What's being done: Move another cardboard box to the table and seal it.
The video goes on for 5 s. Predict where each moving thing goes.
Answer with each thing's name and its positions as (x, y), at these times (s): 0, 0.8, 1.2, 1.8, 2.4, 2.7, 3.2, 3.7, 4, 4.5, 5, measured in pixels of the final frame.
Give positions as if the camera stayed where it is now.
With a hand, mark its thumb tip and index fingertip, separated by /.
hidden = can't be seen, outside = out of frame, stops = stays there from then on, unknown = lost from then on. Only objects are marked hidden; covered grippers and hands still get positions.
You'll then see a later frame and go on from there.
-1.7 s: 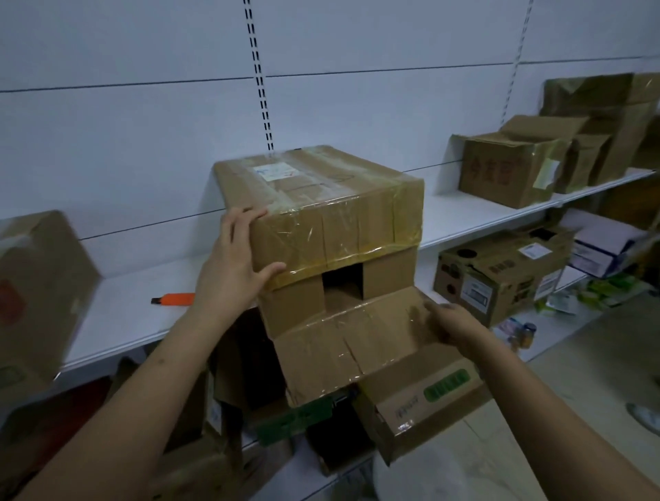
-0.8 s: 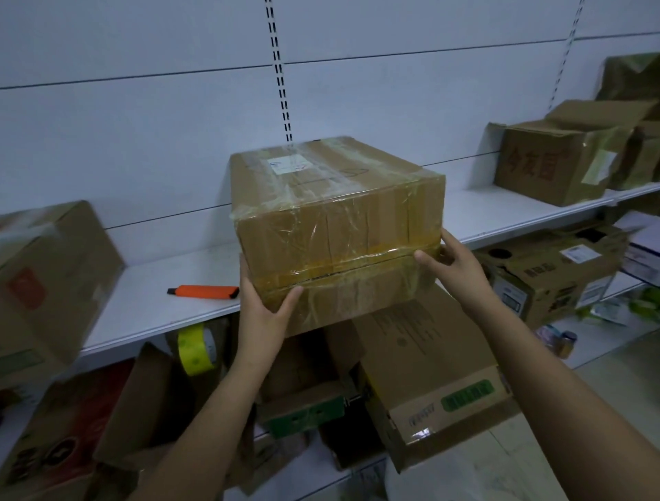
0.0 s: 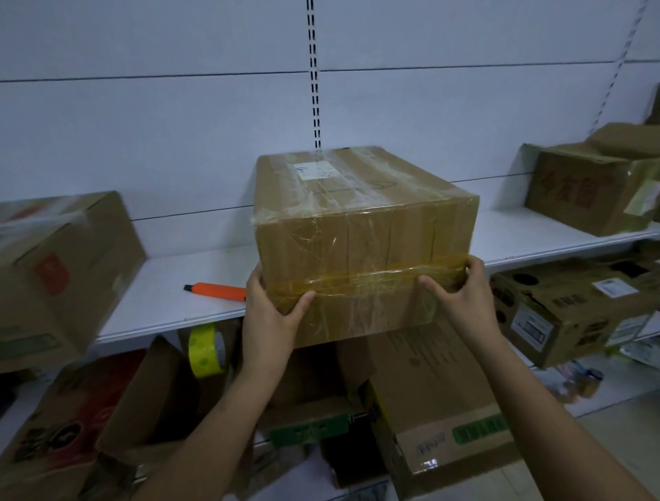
taped cardboard box with white label: (361, 238) (364, 235) (364, 235) (317, 240) (317, 240) (317, 240) (317, 240) (317, 240) (336, 237) (358, 236) (353, 224)
yellow tape roll: (207, 349) (207, 349) (207, 349) (207, 349) (204, 361) (164, 362) (146, 371) (207, 413) (273, 398) (385, 315) (393, 312)
left hand: (312, 289)/(266, 262) (320, 287)/(267, 261) (257, 316)/(250, 299) (174, 374)/(174, 368) (205, 325)/(212, 326) (176, 323)/(176, 328) (149, 327)/(158, 340) (209, 377)/(219, 397) (289, 360)/(305, 376) (413, 273)/(417, 289) (421, 269)/(424, 287)
right hand: (419, 277)/(451, 255) (410, 275)/(464, 255) (371, 292)/(377, 249) (228, 332)/(214, 299) (232, 334)/(227, 302) (236, 333)/(224, 300) (219, 370)/(219, 356) (339, 376)/(349, 321) (342, 339)/(358, 297) (436, 342)/(414, 334) (425, 273)/(428, 277)

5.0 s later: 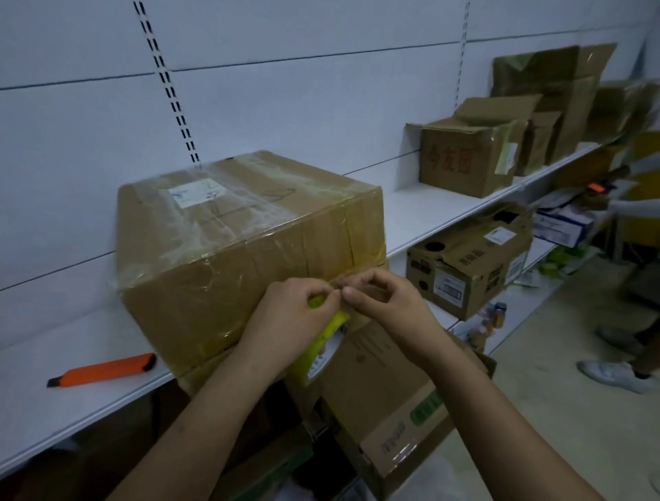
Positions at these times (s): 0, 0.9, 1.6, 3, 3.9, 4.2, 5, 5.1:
taped cardboard box with white label: (253, 253) (302, 249) (282, 257) (260, 253) (251, 255) (262, 256) stops
yellow tape roll: (322, 343) (380, 308) (410, 287) (400, 282) (401, 284) (346, 313) (319, 326) (308, 324)
left hand: (340, 288)/(347, 307) (425, 330)/(390, 329) (458, 304)/(400, 316) (416, 315)/(379, 308) (419, 310)/(379, 310) (379, 318)/(332, 346) (361, 341)/(321, 345) (359, 327)/(321, 320)
right hand: (345, 291)/(350, 293) (389, 278)/(389, 283) (409, 253)/(412, 261) (381, 256)/(379, 243) (374, 256)/(366, 229) (378, 249)/(366, 239) (385, 250)/(376, 258) (385, 250)/(377, 258)

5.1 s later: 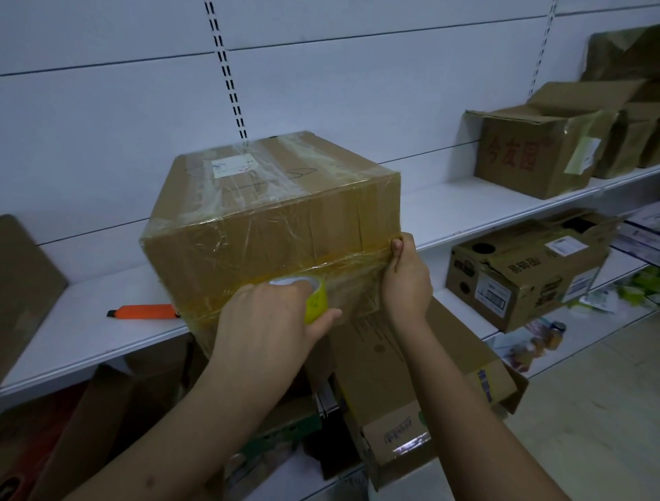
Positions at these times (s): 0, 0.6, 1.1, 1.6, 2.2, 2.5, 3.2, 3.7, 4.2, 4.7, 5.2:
taped cardboard box with white label: (276, 232) (275, 230) (275, 228) (283, 230) (311, 232) (313, 231) (335, 224) (379, 208) stops
yellow tape roll: (301, 297) (300, 306) (295, 296) (295, 315) (123, 339) (127, 313) (192, 297) (258, 276) (252, 276) (248, 278) (242, 288)
orange utility knife: (143, 312) (143, 312) (143, 312) (143, 312) (143, 312) (143, 312) (143, 312) (143, 312) (143, 312) (196, 356) (252, 404)
left hand: (348, 308)/(317, 296) (332, 294)/(284, 327) (333, 294)/(290, 328) (328, 347)/(293, 345) (173, 342)/(136, 358) (172, 326)/(133, 334) (218, 296)/(217, 301) (260, 292)/(258, 286) (235, 290)/(243, 279) (219, 275)/(241, 266) (237, 299)/(232, 286)
right hand: (403, 240)/(396, 247) (388, 246)/(416, 214) (394, 231)/(411, 208) (386, 228)/(399, 210) (386, 230)/(400, 214) (386, 231)/(400, 215) (233, 303)/(289, 269) (297, 262)/(352, 244) (282, 326)/(291, 305) (146, 320)/(155, 310) (254, 418)/(276, 413)

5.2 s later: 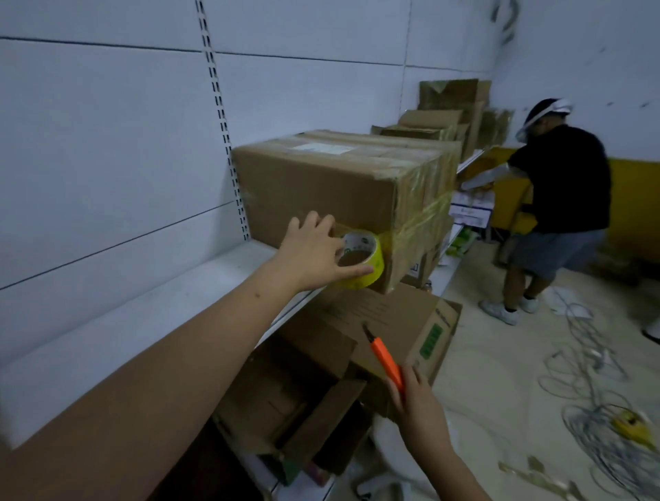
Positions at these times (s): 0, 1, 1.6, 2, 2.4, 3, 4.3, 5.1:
taped cardboard box with white label: (356, 196) (353, 198) (365, 194) (365, 194) (367, 194) (372, 195) stops
yellow tape roll: (358, 258) (354, 262) (338, 257) (311, 261) (321, 275) (273, 318) (317, 342) (305, 337)
orange utility knife: (385, 358) (416, 182) (409, 288) (369, 326) (408, 223) (314, 250) (289, 279) (289, 279)
left hand: (367, 264)/(330, 266) (365, 249)/(362, 246) (355, 244)/(354, 244) (330, 242)/(328, 246) (339, 244)/(333, 255) (264, 278)/(274, 289) (321, 310)/(293, 318) (287, 291)/(289, 318)
right hand: (381, 375)/(386, 368) (395, 198)/(422, 171) (403, 304)/(402, 298) (366, 341)/(370, 337) (383, 229)/(401, 233) (313, 264)/(319, 249) (291, 296)/(287, 298) (287, 290)/(289, 262)

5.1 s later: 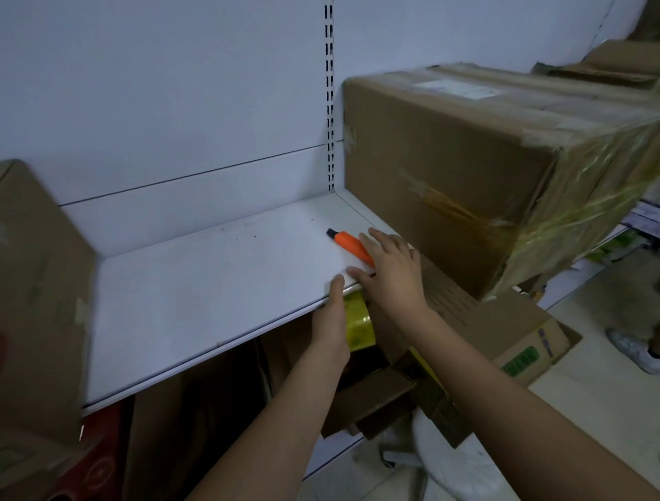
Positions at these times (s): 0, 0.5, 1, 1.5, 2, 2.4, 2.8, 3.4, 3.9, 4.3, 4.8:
taped cardboard box with white label: (500, 170) (500, 170) (500, 170) (542, 172) (582, 162) (489, 169) (220, 353) (181, 286) (161, 288) stops
left hand: (348, 267)/(347, 292) (336, 321)/(332, 353) (539, 255)/(493, 212) (604, 222)/(515, 201) (627, 197)/(524, 181) (565, 340)/(374, 291) outside (74, 429)/outside (357, 475)/(346, 427) (448, 405)/(449, 391) (374, 328)/(324, 347)
right hand: (351, 264)/(363, 232) (463, 268)/(453, 267) (634, 235)/outside outside/(659, 139) outside outside (447, 472)/(444, 307) (332, 336)/(361, 264) (465, 297)/(447, 250) (551, 321)/(533, 296) (461, 272)/(446, 257)

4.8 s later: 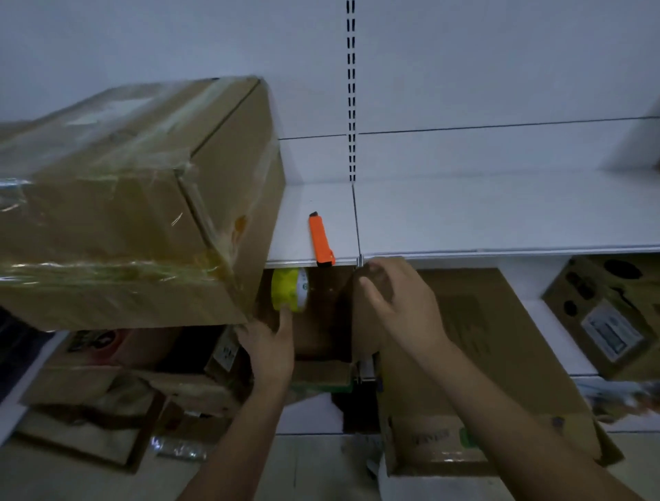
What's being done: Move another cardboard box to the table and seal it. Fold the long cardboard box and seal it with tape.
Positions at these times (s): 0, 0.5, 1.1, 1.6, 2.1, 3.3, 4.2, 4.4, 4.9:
yellow tape roll: (290, 289) (298, 301) (299, 287) (372, 333) (488, 409) outside (502, 386) (496, 386) (496, 389)
orange utility knife: (321, 239) (316, 232) (319, 230) (335, 229) stops
long cardboard box with green label: (485, 367) (485, 367) (485, 367) (485, 367) (485, 367) (487, 385) (523, 329) (518, 328) (520, 334)
left hand: (284, 301)/(247, 300) (286, 270)/(291, 275) (285, 278)/(283, 287) (370, 300)/(379, 304) (498, 378)/(506, 385) outside (531, 338)/(540, 357) (524, 339)/(533, 357) (534, 342)/(539, 361)
right hand: (366, 278)/(368, 262) (312, 265)/(309, 247) (320, 263)/(312, 247) (406, 246)/(403, 230) (583, 402)/(578, 413) outside outside outside outside

